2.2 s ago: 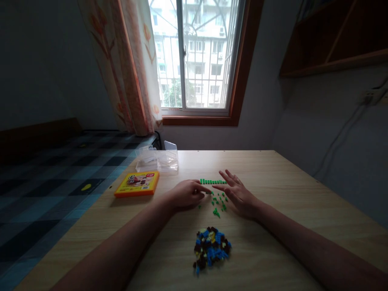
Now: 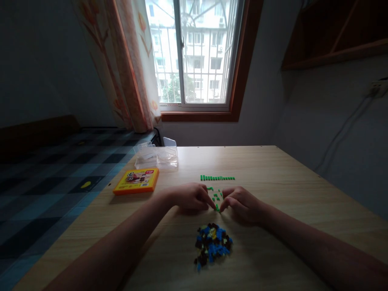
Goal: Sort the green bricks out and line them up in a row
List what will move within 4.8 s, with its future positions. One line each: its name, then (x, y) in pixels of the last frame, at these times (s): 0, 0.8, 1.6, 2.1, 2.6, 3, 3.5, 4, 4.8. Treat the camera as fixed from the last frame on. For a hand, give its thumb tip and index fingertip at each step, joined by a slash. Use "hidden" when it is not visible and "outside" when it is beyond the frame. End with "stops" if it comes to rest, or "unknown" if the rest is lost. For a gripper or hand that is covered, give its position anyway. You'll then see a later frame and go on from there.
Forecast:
small green brick: hidden hidden (214, 186) (222, 184) (239, 181) (242, 183) (242, 183) (241, 180) (240, 179)
left hand: (205, 208)/(217, 209) (206, 200)/(213, 200) (205, 181)/(202, 184) stops
right hand: (226, 200)/(220, 214) (227, 195)/(220, 205) (222, 189)/(214, 184) (226, 183)/(222, 186) (238, 174)/(238, 182) (247, 169)/(244, 180) (243, 178)/(244, 181) stops

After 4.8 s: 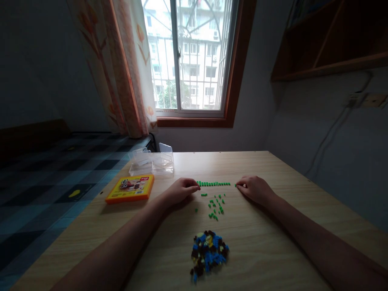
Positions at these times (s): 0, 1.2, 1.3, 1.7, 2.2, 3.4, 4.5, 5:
small green brick: (206, 195) (206, 195) (206, 195) (206, 195) (206, 195) (206, 195) (209, 194) (235, 189)
right hand: (238, 186)/(237, 188) (236, 184)/(231, 184) (235, 184)/(230, 185) (236, 184)/(230, 183) (236, 184)/(230, 184) (235, 184)/(230, 184) (217, 196)/(209, 191) (238, 188)/(236, 190)

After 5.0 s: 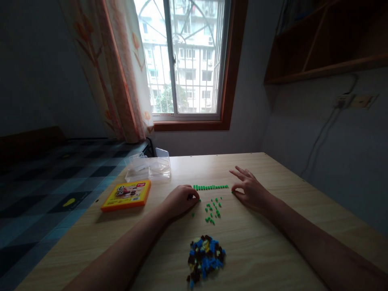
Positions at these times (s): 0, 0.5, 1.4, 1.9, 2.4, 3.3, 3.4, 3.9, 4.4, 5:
small green brick: hidden hidden hidden hidden hidden (212, 194) (217, 193) (235, 189) (233, 187) (231, 187)
right hand: (235, 191)/(234, 193) (235, 189)/(233, 192) (231, 186)/(230, 186) (231, 186)/(229, 186) (231, 185)/(229, 185) (218, 194)/(213, 195) (223, 191)/(220, 195) (235, 189)/(235, 191) (237, 188)/(233, 189) (232, 185)/(230, 186)

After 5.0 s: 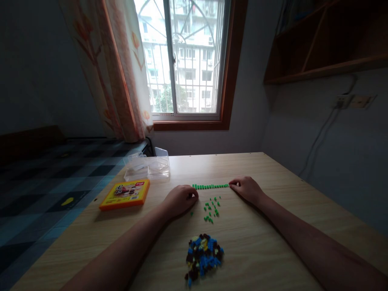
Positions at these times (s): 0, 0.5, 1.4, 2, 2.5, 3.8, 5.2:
left hand: (194, 199)/(197, 201) (194, 198)/(197, 200) (194, 199)/(197, 201) (194, 199)/(197, 201) (194, 199)/(197, 201) (200, 202)/(207, 203) (199, 199)/(205, 198)
right hand: (231, 185)/(229, 186) (231, 185)/(229, 185) (231, 185)/(228, 186) (231, 185)/(229, 186) (230, 183)/(228, 183) (224, 195)/(221, 196) (222, 197)/(221, 199)

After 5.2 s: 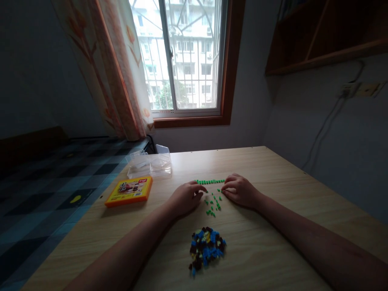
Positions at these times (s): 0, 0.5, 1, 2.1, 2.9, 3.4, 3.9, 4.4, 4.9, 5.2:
small green brick: hidden hidden (215, 198) (207, 192) stops
left hand: (200, 194)/(207, 193) (210, 199)/(215, 193) (210, 200)/(217, 196) (198, 178)/(204, 191) (201, 196)/(201, 197) (199, 201)/(204, 202) (203, 205)/(209, 203) (196, 198)/(202, 200) (203, 194)/(210, 192) (210, 199)/(213, 200)
right hand: (224, 191)/(223, 193) (226, 195)/(223, 198) (228, 195)/(222, 198) (229, 187)/(220, 186) (231, 189)/(222, 190) (229, 202)/(219, 207) (222, 209)/(219, 208) (229, 202)/(220, 206) (222, 209)/(221, 210) (223, 207)/(220, 210)

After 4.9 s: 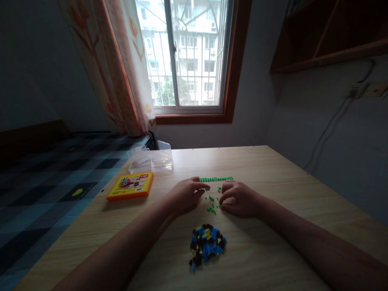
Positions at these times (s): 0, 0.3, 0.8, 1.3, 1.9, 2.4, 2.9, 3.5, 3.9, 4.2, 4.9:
small green brick: hidden hidden (211, 201) (203, 190) stops
left hand: (203, 191)/(211, 190) (210, 197)/(214, 198) (212, 200)/(214, 201) (200, 187)/(202, 189) (201, 189)/(201, 189) (196, 200)/(194, 195) (195, 205)/(190, 198) (204, 189)/(195, 194) (203, 189)/(195, 194) (205, 193)/(195, 197) (208, 193)/(195, 198)
right hand: (222, 207)/(222, 207) (223, 205)/(221, 207) (225, 188)/(224, 189) (229, 184)/(227, 185) (225, 190)/(222, 192) (224, 210)/(209, 211) (216, 193)/(208, 185) (218, 195)/(209, 192) (217, 196)/(209, 195) (218, 195)/(210, 195) (221, 190)/(214, 192)

